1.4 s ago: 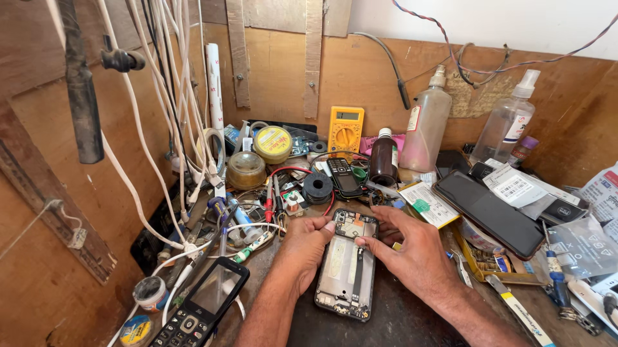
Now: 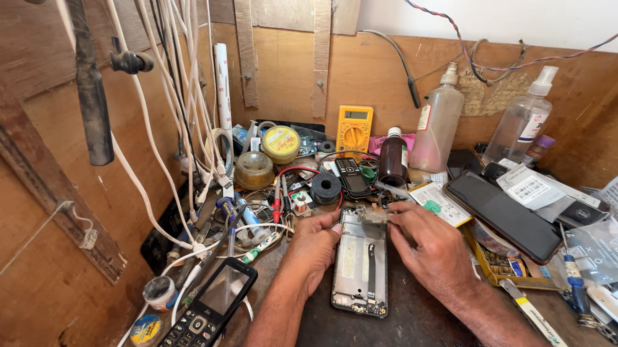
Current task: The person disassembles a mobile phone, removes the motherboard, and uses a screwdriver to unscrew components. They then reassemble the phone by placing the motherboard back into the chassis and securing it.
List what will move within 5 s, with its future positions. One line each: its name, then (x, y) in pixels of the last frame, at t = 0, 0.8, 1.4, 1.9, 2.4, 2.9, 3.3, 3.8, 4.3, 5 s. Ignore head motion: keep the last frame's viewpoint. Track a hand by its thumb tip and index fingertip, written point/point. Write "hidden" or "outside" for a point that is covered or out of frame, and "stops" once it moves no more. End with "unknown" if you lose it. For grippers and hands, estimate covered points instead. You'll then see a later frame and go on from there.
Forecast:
right hand: (392, 230)/(397, 221) (384, 241)/(385, 220) (377, 246)/(375, 212) (379, 244)/(377, 209) (374, 243)/(376, 217) (375, 242)/(371, 219) (371, 233)/(366, 213) stops

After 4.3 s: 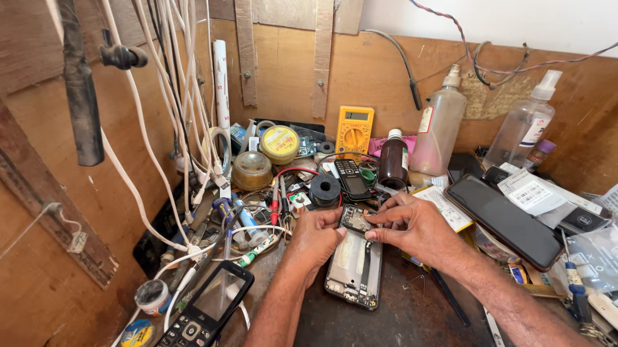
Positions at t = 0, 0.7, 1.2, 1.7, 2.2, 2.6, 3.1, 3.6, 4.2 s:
left hand: (347, 232)/(348, 210) (347, 232)/(347, 210) (346, 233)/(349, 210) (346, 233)/(348, 213) (346, 233)/(341, 212) (343, 214)/(351, 225) (348, 223)/(342, 227) (347, 225)/(340, 228) (347, 219)/(346, 221)
right hand: (370, 240)/(366, 220) (371, 241)/(367, 219) (372, 241)/(365, 218) (374, 243)/(367, 220) (369, 240)/(364, 219) (370, 240)/(365, 219) (370, 241)/(364, 219) (370, 245)/(365, 220) (375, 218)/(372, 208)

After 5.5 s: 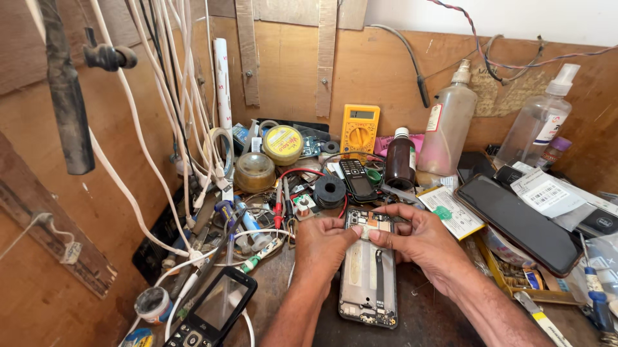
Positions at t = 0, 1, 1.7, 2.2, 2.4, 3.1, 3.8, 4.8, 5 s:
opened smartphone chassis: (368, 270) (367, 274) (366, 271) (363, 272) (363, 272) (363, 271) (364, 261) (353, 252) (359, 250)
phone motherboard: (369, 227) (371, 229) (367, 228) (366, 230) (364, 231) (369, 229) (358, 220) (336, 211) (333, 213)
left hand: (361, 228)/(356, 226) (364, 236)/(358, 229) (360, 235)/(355, 227) (360, 236)/(355, 227) (360, 236)/(356, 228) (361, 235)/(357, 224) (350, 226)/(337, 215) (335, 211)/(321, 202) (335, 214)/(314, 201)
right hand: (371, 236)/(374, 215) (370, 231)/(369, 220) (388, 226)/(383, 199) (384, 225)/(380, 204) (384, 229)/(375, 208) (385, 216)/(382, 217) (402, 218)/(399, 213) (438, 285)/(459, 288) (448, 285)/(459, 286)

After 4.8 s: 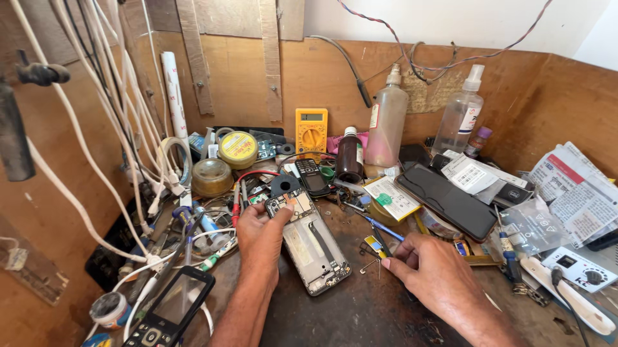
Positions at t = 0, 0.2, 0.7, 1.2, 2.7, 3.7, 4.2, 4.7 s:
opened smartphone chassis: (309, 243) (314, 241) (306, 219) (289, 236) (326, 237) (290, 249) (277, 244) (309, 260)
phone motherboard: (291, 206) (288, 209) (272, 204) (251, 223) (292, 223) hidden hidden (309, 218)
black tweezers: (391, 257) (389, 252) (418, 242) (384, 230) (408, 259) (407, 254) (407, 257) (410, 252)
left hand: (289, 207)/(277, 200) (289, 210)/(271, 200) (276, 203)/(262, 188) (253, 223)/(239, 204) (291, 221)/(288, 202) (293, 223)/(303, 205) (285, 202)/(304, 199) (303, 206)/(304, 207)
right hand: (384, 263)/(402, 264) (392, 262)/(403, 262) (404, 241)/(401, 229) (362, 249)/(396, 227) (404, 269)/(413, 259) (402, 260)/(410, 251) (397, 258)/(406, 248) (405, 251)/(413, 243)

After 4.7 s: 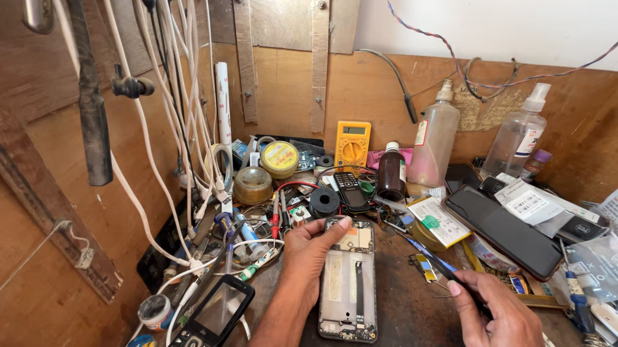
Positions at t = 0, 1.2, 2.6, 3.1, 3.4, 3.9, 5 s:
phone motherboard: (351, 236) (350, 238) (350, 235) (352, 238) (353, 219) (394, 227) (363, 229)
black tweezers: (459, 282) (408, 271) (441, 282) hidden hidden hidden (440, 296)
left hand: (345, 222)/(345, 224) (338, 246)/(333, 216) (341, 249)/(334, 211) (343, 242)/(335, 213) (343, 241)/(334, 213) (340, 238)/(334, 214) (354, 227)/(357, 222)
right hand: (452, 281)/(461, 273) (395, 269)/(399, 265) (430, 279)/(443, 273) (354, 259)/(367, 230) (369, 229)/(372, 219) (412, 231)/(405, 233) (430, 245)/(429, 241)

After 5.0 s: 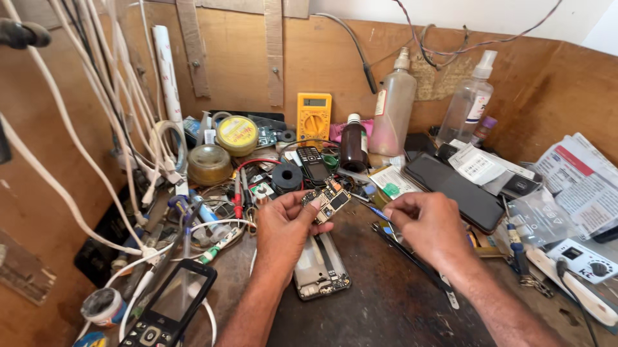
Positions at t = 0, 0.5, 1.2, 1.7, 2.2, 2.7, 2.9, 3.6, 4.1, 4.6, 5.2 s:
small metal shield cover with yellow and blue lining: (389, 232) (392, 217) (395, 195) (371, 204) (340, 208) (330, 211) stops
left hand: (318, 200)/(321, 195) (318, 201)/(320, 196) (316, 201)/(319, 194) (311, 201)/(315, 191) (312, 200)/(315, 191) (313, 201)/(317, 192) (314, 202)/(318, 193) (324, 210)/(322, 194) (323, 211)/(319, 193) (326, 211)/(323, 195) (321, 207)/(321, 193)
right hand: (391, 212)/(390, 208) (381, 233)/(398, 235) (403, 206)/(409, 206) (367, 217)/(366, 197) (352, 198)/(348, 198) (344, 201)/(346, 198) (342, 201)/(344, 198) (340, 202)/(346, 200) (351, 194)/(348, 198) (344, 200)/(343, 201) (345, 207)/(345, 192)

